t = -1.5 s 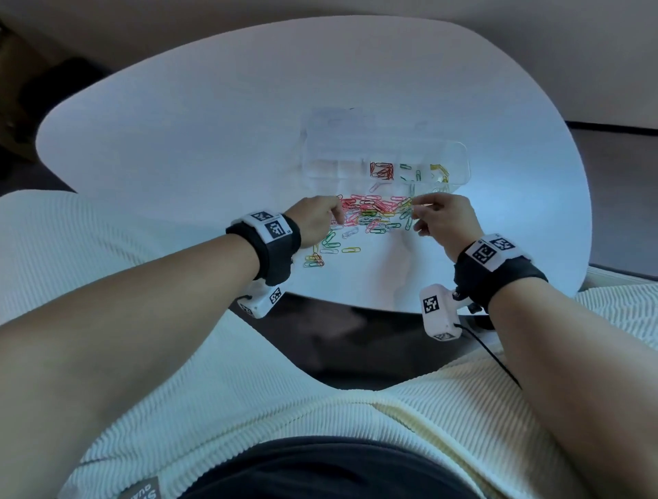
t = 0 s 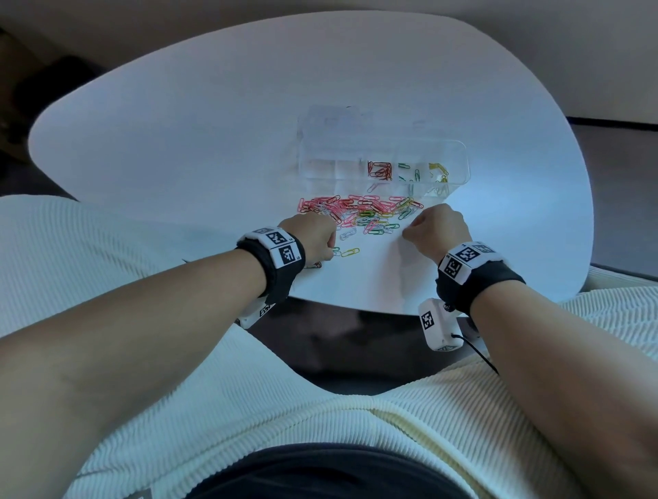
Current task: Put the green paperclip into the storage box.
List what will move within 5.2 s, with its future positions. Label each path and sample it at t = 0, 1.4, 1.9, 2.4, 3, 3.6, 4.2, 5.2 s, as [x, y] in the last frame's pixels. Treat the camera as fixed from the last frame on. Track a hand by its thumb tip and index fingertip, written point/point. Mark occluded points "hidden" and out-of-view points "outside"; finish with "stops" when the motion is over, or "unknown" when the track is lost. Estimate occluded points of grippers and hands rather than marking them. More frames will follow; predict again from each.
bunch of green paperclips: hidden [449, 183] [433, 174] [413, 174] stops
left hand: [329, 248]/[331, 245] [383, 177]/[401, 177] [408, 150]/[408, 161] [427, 147]/[428, 151] [390, 225]/[390, 221] [392, 227]/[396, 225] [393, 203]/[399, 201] [372, 230]/[372, 234]
right hand: [410, 235]/[412, 237] [444, 159]/[441, 159] [455, 116]/[438, 141] [465, 166]/[448, 174] [426, 226]/[427, 223] [430, 202]/[429, 209] [426, 204]/[424, 202] [404, 223]/[402, 219]

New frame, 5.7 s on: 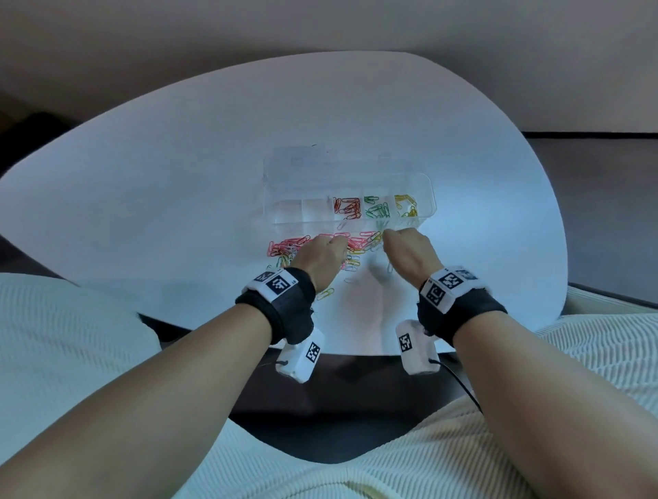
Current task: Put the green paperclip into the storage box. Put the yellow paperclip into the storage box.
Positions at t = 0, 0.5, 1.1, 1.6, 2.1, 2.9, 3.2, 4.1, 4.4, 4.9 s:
bunch of green paperclips: hidden [407, 217] [380, 208] [380, 208] [380, 208] hidden hidden hidden hidden hidden
white paperclip: [390, 268] [390, 268] [390, 268] [390, 268] [390, 268] [390, 268] [390, 268] [395, 258] [394, 256] [394, 251]
left hand: [341, 247]/[339, 262] [365, 209]/[373, 224] [375, 182]/[386, 190] [385, 176]/[397, 182] [296, 278]/[302, 277] [311, 289]/[315, 289] [306, 296]/[313, 291] [307, 270]/[308, 276] [305, 245]/[295, 261] [318, 267]/[312, 273]
right hand: [388, 239]/[391, 255] [404, 192]/[396, 192] [436, 144]/[417, 161] [423, 156]/[409, 156] [350, 272]/[348, 270] [356, 295]/[363, 294] [352, 303]/[365, 299] [388, 262]/[383, 261] [386, 264]/[394, 261] [392, 250]/[395, 263]

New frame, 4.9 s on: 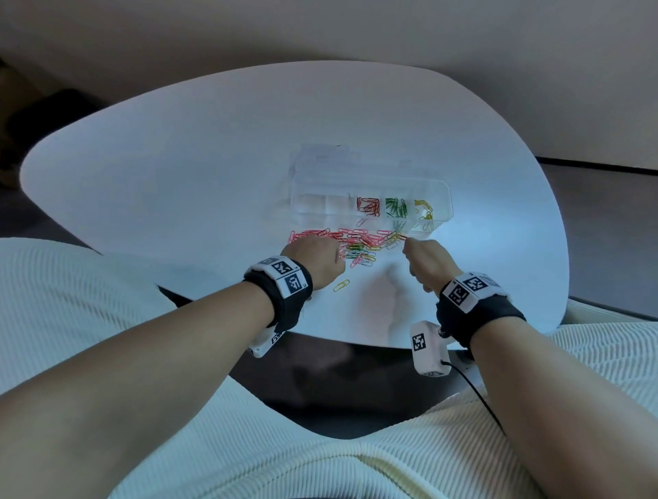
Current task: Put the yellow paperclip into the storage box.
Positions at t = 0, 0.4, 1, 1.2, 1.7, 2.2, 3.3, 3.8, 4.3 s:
white paperclip: [411, 249] [413, 244] [408, 231] [406, 226] [401, 215] [357, 204] hidden hidden hidden
yellow paperclip: [341, 285] [341, 285] [341, 285] [341, 285] [341, 285] [341, 285] hidden [354, 291] [357, 287]
left hand: [338, 258]/[331, 263] [333, 257]/[333, 261] [368, 223]/[363, 232] [362, 207]/[358, 218] [341, 197]/[351, 212] [324, 174]/[335, 184] [293, 286]/[301, 280] [300, 280]/[316, 273] [307, 279]/[316, 271]
right hand: [409, 248]/[413, 260] [409, 236]/[404, 236] [447, 207]/[442, 204] [456, 199]/[451, 195] [394, 209]/[400, 195] [360, 155]/[351, 178] [351, 300]/[336, 285] [362, 290]/[361, 292] [364, 289]/[369, 280]

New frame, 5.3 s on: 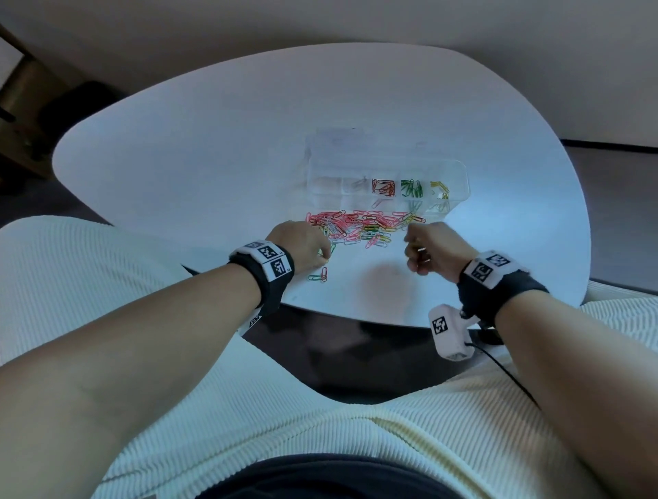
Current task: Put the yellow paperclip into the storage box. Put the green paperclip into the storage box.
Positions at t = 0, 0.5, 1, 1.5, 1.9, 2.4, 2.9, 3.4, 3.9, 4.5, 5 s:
yellow paperclip: [434, 238] [434, 238] [455, 219] [481, 196] [464, 182] hidden hidden hidden hidden hidden hidden
left hand: [328, 254]/[331, 255] [340, 235]/[340, 237] [361, 192]/[345, 213] [424, 179]/[423, 187] [442, 158]/[442, 167] [461, 158]/[453, 169] [375, 172]/[379, 180] [312, 185]/[309, 176] [311, 186]/[312, 180] [312, 190]/[312, 177] [308, 190]/[315, 175]
right hand: [408, 238]/[410, 242] [439, 227]/[432, 226] [432, 235]/[436, 245] [457, 178]/[457, 189] [473, 135]/[459, 165] [494, 118]/[475, 139] [468, 140]/[460, 145] [423, 187]/[425, 185] [426, 184]/[423, 190] [421, 176]/[433, 177] [456, 184]/[446, 184]

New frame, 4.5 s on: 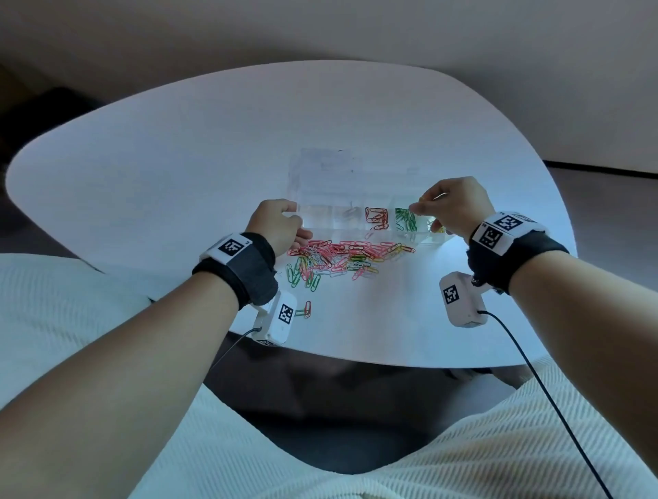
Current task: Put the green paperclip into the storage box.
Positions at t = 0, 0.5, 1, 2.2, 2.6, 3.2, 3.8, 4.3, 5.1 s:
green paperclip: [300, 313] [300, 313] [300, 313] hidden [344, 294] hidden hidden hidden hidden
left hand: [295, 220]/[295, 204] [291, 219]/[298, 203] [288, 213]/[293, 199] [297, 276]/[294, 264] [285, 276]/[298, 270] [309, 282]/[319, 271] [293, 267]/[296, 273] [311, 279]/[311, 272] [314, 282]/[309, 284]
right hand: [410, 207]/[422, 208] [446, 215]/[436, 214] [401, 231]/[393, 241] [309, 325]/[295, 316] [354, 294]/[343, 287] [366, 287]/[351, 273] [365, 259]/[354, 277] [335, 296]/[322, 294] [332, 298]/[338, 296]

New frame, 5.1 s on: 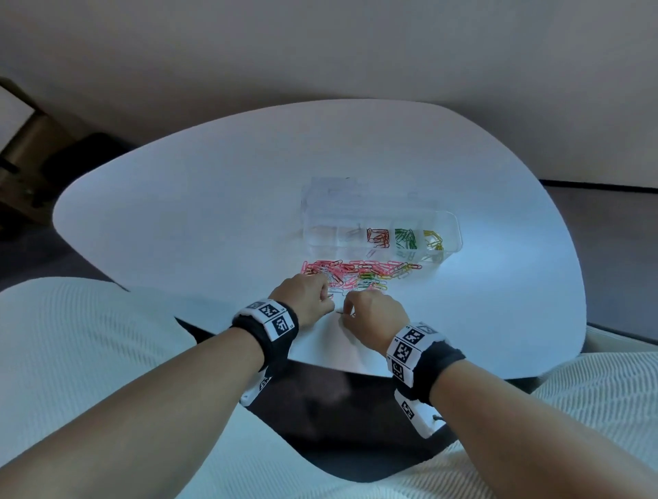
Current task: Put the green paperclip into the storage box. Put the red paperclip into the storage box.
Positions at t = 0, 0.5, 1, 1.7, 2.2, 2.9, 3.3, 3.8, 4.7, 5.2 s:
bunch of green paperclips: hidden [345, 258] [373, 246] [407, 239] stops
left hand: [327, 298]/[322, 300] [356, 251]/[348, 257] [385, 228]/[387, 236] [423, 200]/[419, 219] [424, 187]/[429, 197] [366, 311]/[370, 302] [361, 317]/[368, 313] [346, 288]/[359, 283] [319, 268]/[319, 280] [319, 262]/[320, 255]
right hand: [345, 313]/[350, 311] [399, 260]/[390, 269] [422, 224]/[427, 223] [468, 184]/[451, 193] [463, 193]/[444, 198] [434, 314]/[428, 310] [422, 305]/[422, 294] [425, 232]/[419, 224] [370, 299]/[365, 298] [344, 285]/[342, 292]

